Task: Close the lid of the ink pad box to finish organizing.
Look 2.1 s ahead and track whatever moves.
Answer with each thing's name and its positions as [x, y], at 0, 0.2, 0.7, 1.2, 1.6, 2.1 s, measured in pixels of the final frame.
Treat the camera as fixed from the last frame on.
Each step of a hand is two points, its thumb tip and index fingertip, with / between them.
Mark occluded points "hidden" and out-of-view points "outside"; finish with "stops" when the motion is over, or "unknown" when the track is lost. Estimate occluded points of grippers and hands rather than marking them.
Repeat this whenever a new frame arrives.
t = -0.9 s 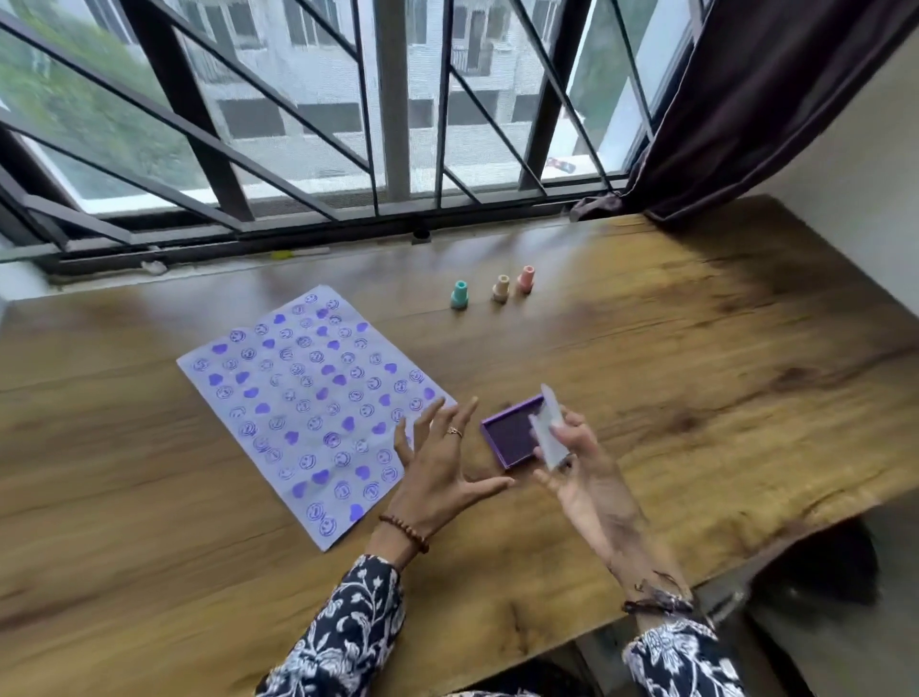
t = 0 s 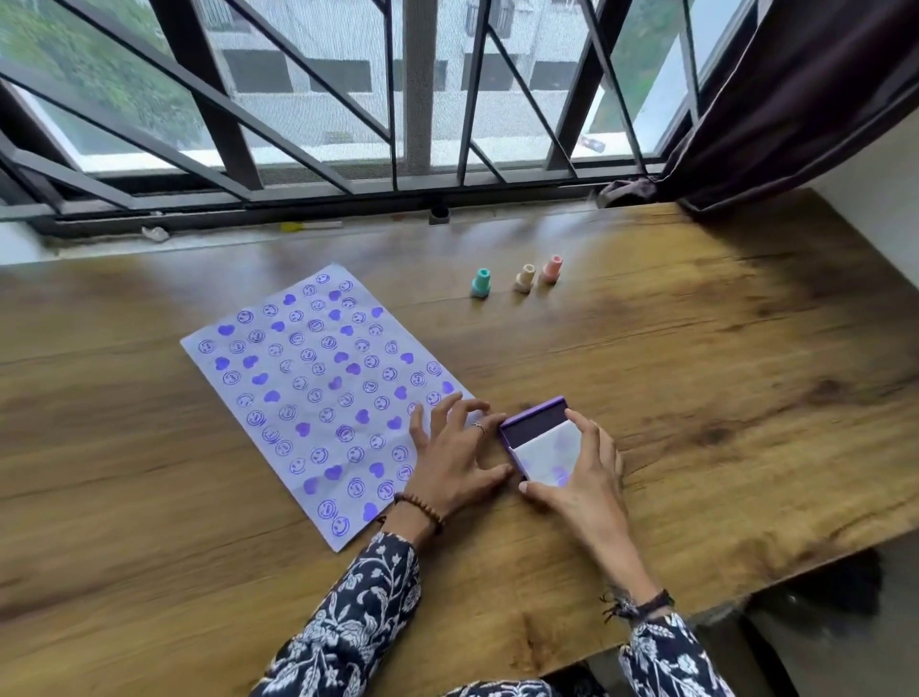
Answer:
white ink pad lid: [549, 454] [546, 450] [540, 429] [549, 425] [597, 356] [619, 297]
purple ink pad box: [537, 431] [537, 431] [538, 426] [546, 424] [592, 359] [613, 301]
left hand: [511, 460]/[507, 409] [508, 461]/[507, 411] [505, 449]/[496, 398] [528, 457]/[509, 430] [576, 375]/[562, 360] [600, 307]/[591, 297]
right hand: [520, 487]/[565, 410] [513, 481]/[564, 404] [500, 453]/[567, 389] [585, 435]/[606, 404] [627, 370]/[642, 350] [644, 309]/[654, 295]

